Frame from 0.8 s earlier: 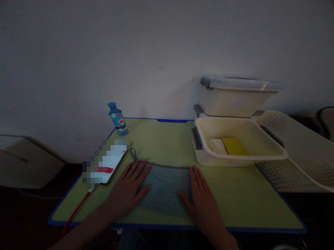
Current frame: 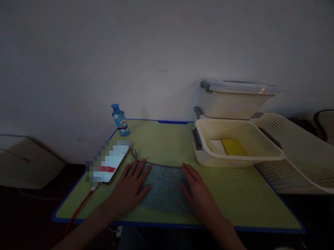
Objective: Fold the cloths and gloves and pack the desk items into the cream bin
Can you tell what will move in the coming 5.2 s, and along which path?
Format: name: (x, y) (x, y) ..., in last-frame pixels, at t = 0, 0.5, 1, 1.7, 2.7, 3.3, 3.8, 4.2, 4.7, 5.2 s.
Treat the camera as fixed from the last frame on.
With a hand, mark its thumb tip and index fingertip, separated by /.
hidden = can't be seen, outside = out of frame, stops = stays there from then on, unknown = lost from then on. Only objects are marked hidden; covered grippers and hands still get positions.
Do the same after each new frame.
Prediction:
gray mesh dishcloth: (165, 190) (165, 190) (166, 189) (165, 188) (165, 192) (165, 196) (165, 196) (166, 196) (167, 183) (165, 182)
left hand: (149, 185)/(152, 166) (150, 185)/(153, 166) (162, 185)/(164, 166) (164, 196)/(168, 174) (159, 167)/(162, 168) (161, 169)/(163, 174) (161, 167)/(163, 171) (160, 166)/(162, 168) (169, 177)/(171, 161) (162, 187)/(166, 170)
right hand: (184, 182)/(180, 166) (167, 168)/(166, 167) (167, 166)/(165, 168) (168, 163)/(167, 165) (170, 170)/(169, 170) (173, 173)/(171, 172) (170, 170)/(172, 172) (172, 169)/(173, 169) (172, 161)/(171, 162) (171, 162)/(165, 159)

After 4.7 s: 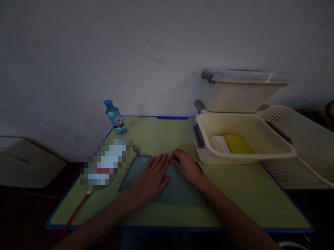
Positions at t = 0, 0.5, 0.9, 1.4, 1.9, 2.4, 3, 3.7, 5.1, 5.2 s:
gray mesh dishcloth: (167, 183) (165, 182) (161, 181) (162, 182) (163, 179) (164, 177) (171, 144) (173, 152) stops
left hand: (170, 177)/(171, 159) (162, 188)/(166, 169) (152, 181)/(154, 163) unknown
right hand: (172, 159)/(171, 161) (171, 161)/(165, 158) (165, 181)/(163, 163) (182, 196)/(177, 170) (196, 196)/(190, 194) (197, 190)/(190, 179) (172, 161)/(167, 150) (171, 165)/(161, 159) (163, 174)/(160, 173) (163, 173)/(160, 173)

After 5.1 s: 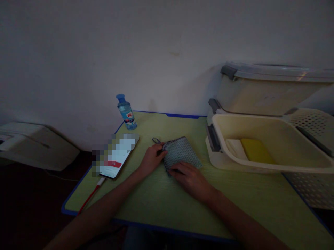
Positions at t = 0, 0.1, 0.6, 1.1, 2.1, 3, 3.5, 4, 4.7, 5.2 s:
left hand: (166, 151)/(167, 154) (165, 151)/(167, 152) (165, 150)/(166, 146) (163, 148)/(167, 147) (161, 147)/(168, 141) (179, 164)/(183, 149) (181, 165)/(183, 148) (183, 167)/(182, 146) unknown
right hand: (172, 174)/(169, 173) (172, 174)/(169, 173) (171, 175)/(169, 174) (170, 174)/(169, 174) (171, 175)/(167, 174) (177, 176)/(173, 176) (175, 159)/(180, 146) (175, 151)/(178, 140) (183, 155)/(184, 142) (186, 148)/(186, 138)

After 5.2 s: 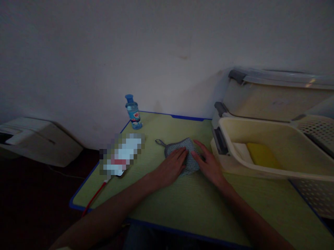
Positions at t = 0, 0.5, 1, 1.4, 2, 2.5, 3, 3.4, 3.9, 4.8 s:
gray mesh dishcloth: (185, 154) (180, 151) (180, 147) (176, 153) (177, 152) (178, 150) (177, 148) (177, 148) (178, 148) (179, 151)
left hand: (186, 164)/(189, 152) (185, 164)/(188, 144) (172, 144)/(182, 147) (171, 147)/(179, 146) (169, 146)/(171, 131) (187, 173)/(187, 153) (184, 163)/(187, 156) (183, 160)/(187, 156) (184, 161)/(185, 159) (175, 157)/(181, 149)
right hand: (192, 150)/(192, 140) (194, 157)/(188, 140) (183, 177)/(174, 159) (187, 163)/(178, 156) (191, 162)/(179, 156) (199, 158)/(192, 156) (190, 159)/(188, 158) (187, 159)/(185, 153) (187, 157)/(186, 157) (188, 158)/(187, 156)

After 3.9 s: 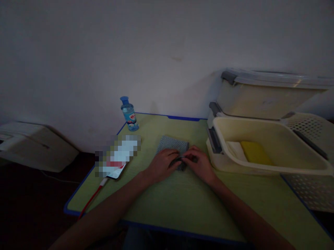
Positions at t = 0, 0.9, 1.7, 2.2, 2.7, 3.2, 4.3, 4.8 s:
gray mesh dishcloth: (174, 149) (175, 151) (174, 150) (175, 150) (175, 150) (179, 158) (179, 156) (178, 155)
left hand: (180, 161)/(182, 159) (172, 157)/(177, 149) (181, 170)/(182, 152) (181, 170)/(182, 153) (182, 170)/(182, 153) (178, 163)/(181, 156) (177, 162)/(177, 148) (176, 161)/(177, 149)
right hand: (182, 157)/(182, 157) (184, 158)/(183, 156) (186, 169)/(184, 171) (185, 168)/(184, 171) (185, 169)/(184, 172) (185, 158)/(182, 159) (178, 174)/(176, 162) (186, 170)/(176, 164)

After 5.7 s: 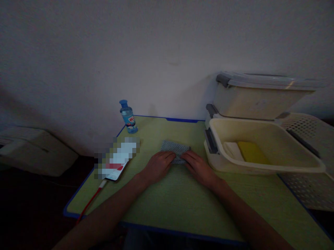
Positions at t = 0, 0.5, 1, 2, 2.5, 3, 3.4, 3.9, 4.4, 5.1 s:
gray mesh dishcloth: (176, 151) (176, 152) (177, 156) (176, 160) stops
left hand: (170, 161)/(177, 158) (173, 158)/(175, 159) (170, 152)/(170, 155) (169, 150)/(171, 152) (172, 156)/(175, 153) stops
right hand: (185, 162)/(178, 160) (184, 159)/(179, 157) (186, 156)/(186, 158) (186, 157)/(182, 156) (184, 158)/(178, 158) stops

